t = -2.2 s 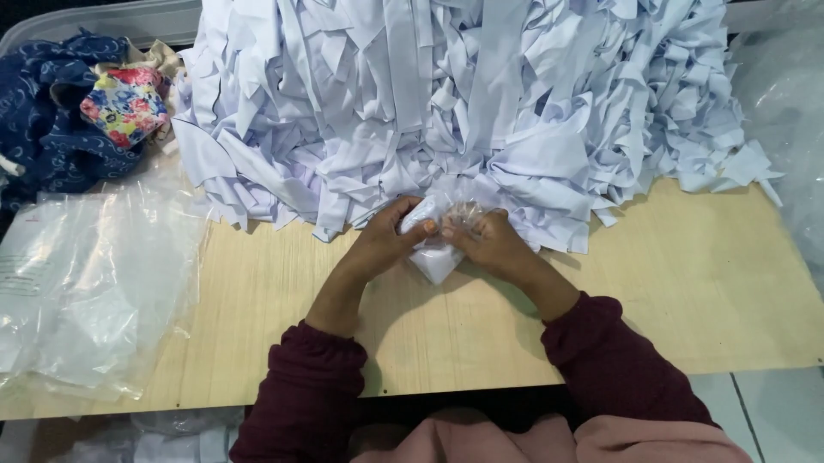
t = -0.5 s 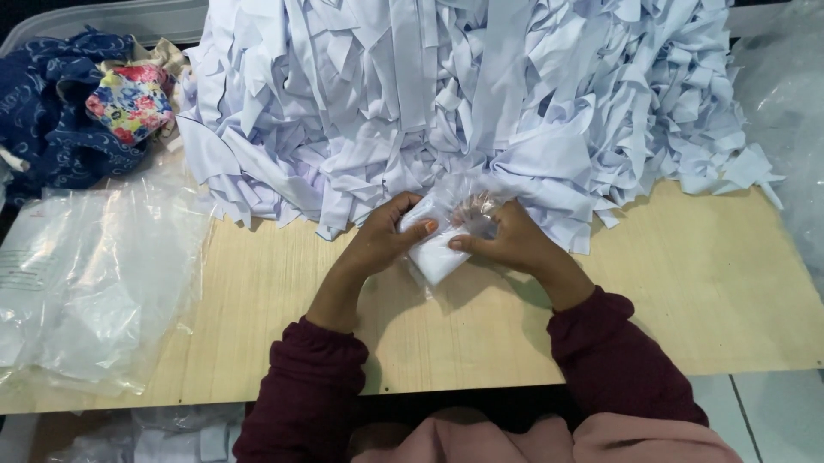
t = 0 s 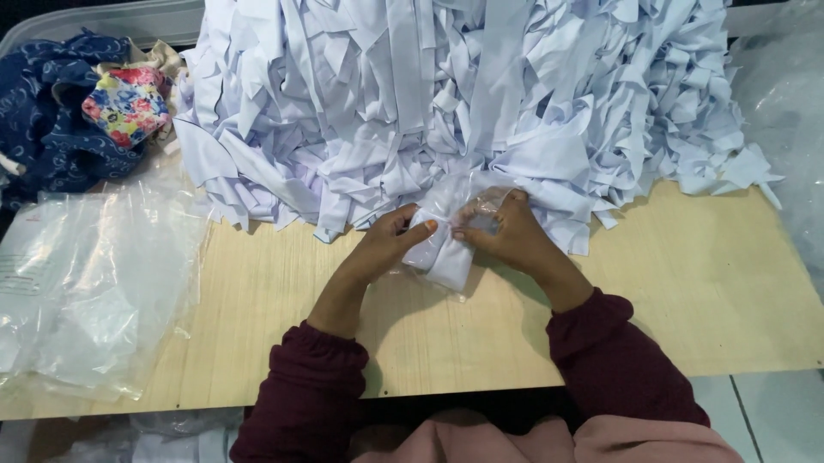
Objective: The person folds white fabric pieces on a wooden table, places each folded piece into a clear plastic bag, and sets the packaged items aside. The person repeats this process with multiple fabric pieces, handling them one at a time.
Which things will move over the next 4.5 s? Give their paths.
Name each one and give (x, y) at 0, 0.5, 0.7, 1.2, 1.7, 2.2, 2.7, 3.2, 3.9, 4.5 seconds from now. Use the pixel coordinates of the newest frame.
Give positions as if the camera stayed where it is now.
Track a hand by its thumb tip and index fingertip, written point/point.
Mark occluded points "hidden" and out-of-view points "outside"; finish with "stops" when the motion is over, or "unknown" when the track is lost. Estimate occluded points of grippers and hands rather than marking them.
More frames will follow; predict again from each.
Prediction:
clear plastic bag with folded white fabric: (447, 240) (447, 247) (453, 245) (433, 203) (428, 209) (435, 217) (443, 228) (441, 262) (449, 199) (440, 200)
left hand: (436, 226)/(437, 225) (443, 230)/(441, 230) (446, 238)/(446, 232) (427, 207)/(416, 194) (424, 208)/(416, 207) (437, 221)/(426, 212) (432, 234)/(428, 224) (437, 258)/(439, 243) (429, 210)/(422, 195) (421, 199)/(413, 201)
right hand: (459, 233)/(463, 222) (443, 240)/(480, 256) (470, 201)/(475, 229) (477, 193)/(503, 155) (440, 221)/(445, 206) (449, 216)/(451, 218) (491, 198)/(504, 139) (471, 238)/(472, 234) (457, 212)/(468, 207) (447, 210)/(460, 203)

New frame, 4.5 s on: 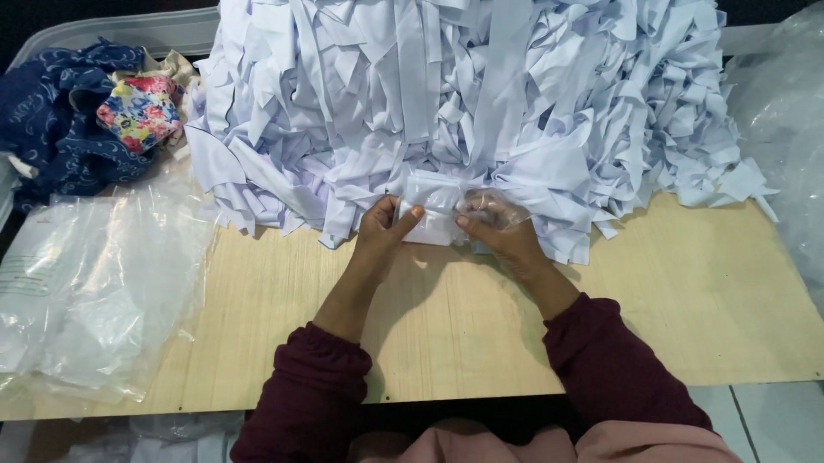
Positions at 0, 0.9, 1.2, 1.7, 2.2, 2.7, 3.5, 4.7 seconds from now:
clear plastic bag with folded white fabric: (444, 208) (436, 214) (432, 213) (436, 215) (435, 215) (429, 219) (336, 280) (363, 269)
left hand: (426, 207)/(417, 209) (423, 205)/(418, 192) (419, 203)/(409, 190) (421, 206)/(406, 190) (427, 213)/(413, 189) (420, 212)/(411, 197) (319, 279)/(254, 248) (408, 224)/(394, 197)
right hand: (451, 218)/(464, 211) (444, 254)/(450, 242) (448, 234)/(451, 225) (449, 239)/(450, 229) (450, 242)/(446, 233) (462, 237)/(452, 232) (401, 283)/(389, 229) (440, 277)/(478, 188)

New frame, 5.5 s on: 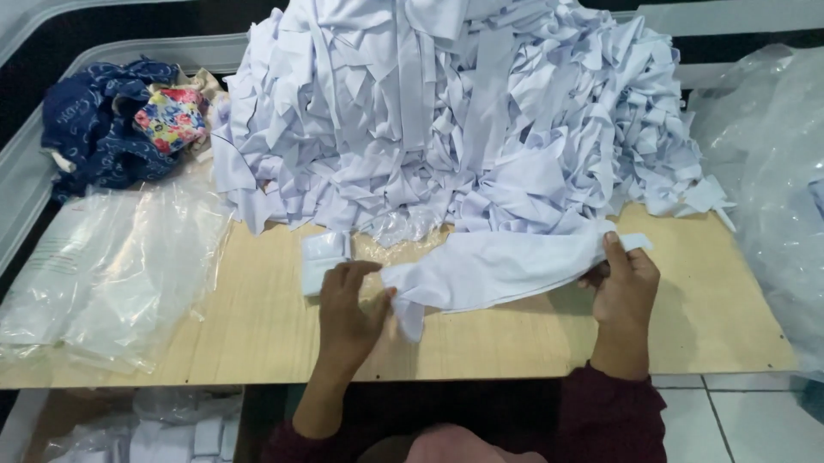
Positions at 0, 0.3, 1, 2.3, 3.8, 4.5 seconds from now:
white fabric piece: (509, 268) (541, 288) (527, 309) (494, 309) (470, 337) (472, 334)
white fabric piece: hidden hidden (618, 332) (749, 394) (525, 341) (513, 334)
left hand: (392, 292)/(378, 268) (394, 312)/(404, 302) (363, 299)/(358, 300) (571, 376)/(565, 376) (438, 318)/(431, 315) (425, 318)/(423, 313)
right hand: (609, 233)/(611, 261) (664, 288)/(669, 305) (646, 276)/(656, 269) outside (624, 320)/(613, 307) (563, 316)/(568, 296)

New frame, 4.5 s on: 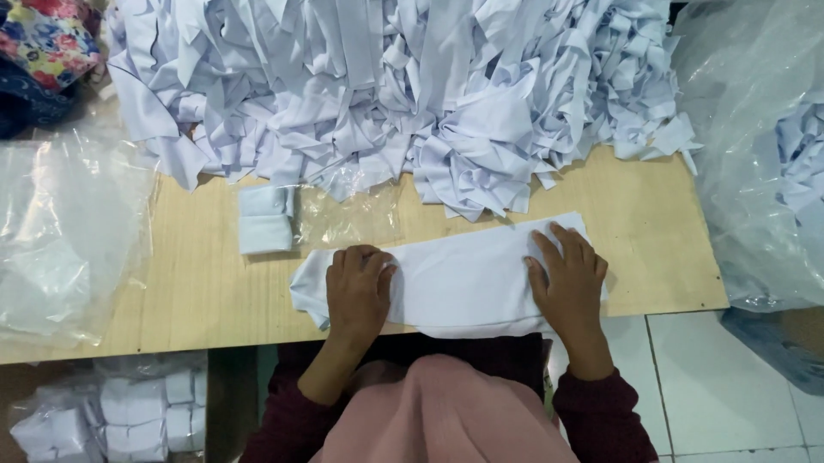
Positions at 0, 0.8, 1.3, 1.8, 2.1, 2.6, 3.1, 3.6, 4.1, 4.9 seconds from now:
white fabric piece: (438, 280) (425, 284) (491, 278) (490, 277) (482, 277) (477, 277) (490, 277) (487, 267) stops
white fabric piece: (479, 279) (478, 277) (528, 270) (550, 253) hidden hidden hidden hidden hidden hidden
left hand: (389, 266)/(387, 261) (295, 292)/(272, 270) (464, 289)/(457, 243) (383, 272)/(387, 267) (398, 271)/(399, 262) (400, 270)/(396, 261) (406, 333)/(406, 321) (416, 330)/(409, 319) (411, 308)/(408, 306) (410, 297)/(406, 298)
right hand: (530, 258)/(536, 238) (563, 280)/(566, 266) (570, 285)/(568, 273) (512, 295)/(512, 293) (498, 250)/(503, 246) (497, 238)/(500, 239) (538, 339)/(541, 320) (565, 283)/(553, 278) (603, 260)/(602, 249) (582, 277)/(577, 278)

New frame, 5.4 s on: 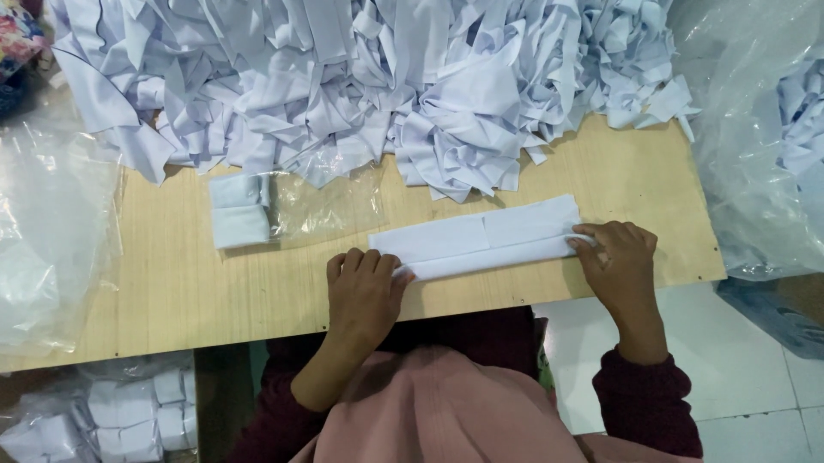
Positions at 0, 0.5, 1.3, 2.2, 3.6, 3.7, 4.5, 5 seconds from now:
white fabric piece: (478, 239) (479, 251) (477, 243) (479, 243) (482, 258) (476, 262) (503, 251) (526, 233)
left hand: (407, 272)/(394, 268) (412, 296)/(400, 283) (412, 267)/(404, 266) (396, 288)/(392, 281) (392, 299)/(386, 297) (387, 296)/(381, 290) (478, 226)/(479, 264) (503, 245)/(496, 232)
right hand: (573, 237)/(574, 232) (588, 256)/(581, 252) (558, 220)/(564, 222) (575, 261)/(573, 253) (553, 207)/(565, 195) (557, 198)/(576, 184) (445, 307)/(443, 297) (553, 229)/(562, 223)

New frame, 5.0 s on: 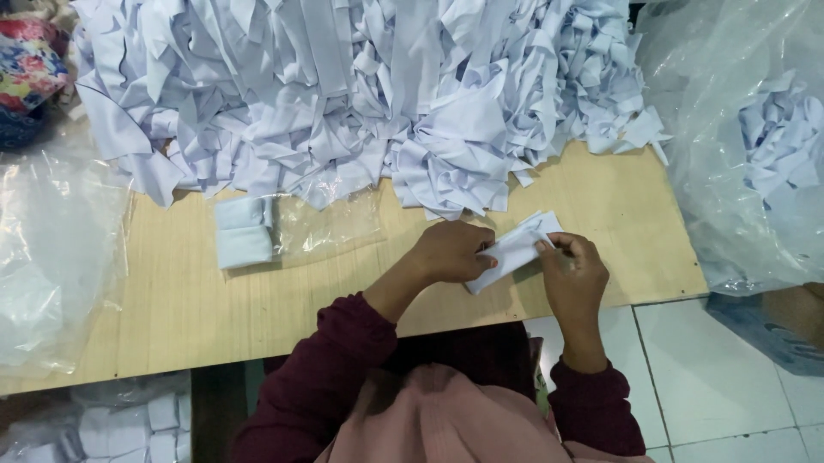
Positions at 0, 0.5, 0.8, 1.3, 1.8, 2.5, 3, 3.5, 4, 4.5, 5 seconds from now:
white fabric piece: (514, 251) (519, 246) (496, 259) (471, 282) (481, 262) (454, 265) (412, 260) (397, 262) (394, 281) (394, 299) (391, 296)
left hand: (493, 262)/(486, 251) (495, 244)/(491, 239) (475, 271)/(468, 259) (457, 279)/(477, 282) (469, 263)/(466, 259) (465, 283)/(438, 259) (416, 270)/(403, 242) (383, 264)/(385, 238) (392, 269)/(396, 262) (397, 290)/(408, 283) (391, 306)/(371, 266)
right hand: (539, 246)/(547, 240) (555, 231)/(560, 228) (512, 275)/(523, 264) (467, 329)/(451, 322) (483, 257)/(491, 238) (467, 269)/(467, 259) (427, 267)/(438, 247) (412, 267)/(415, 255) (406, 290)/(402, 286) (410, 303)/(404, 288) (405, 296)/(404, 274)

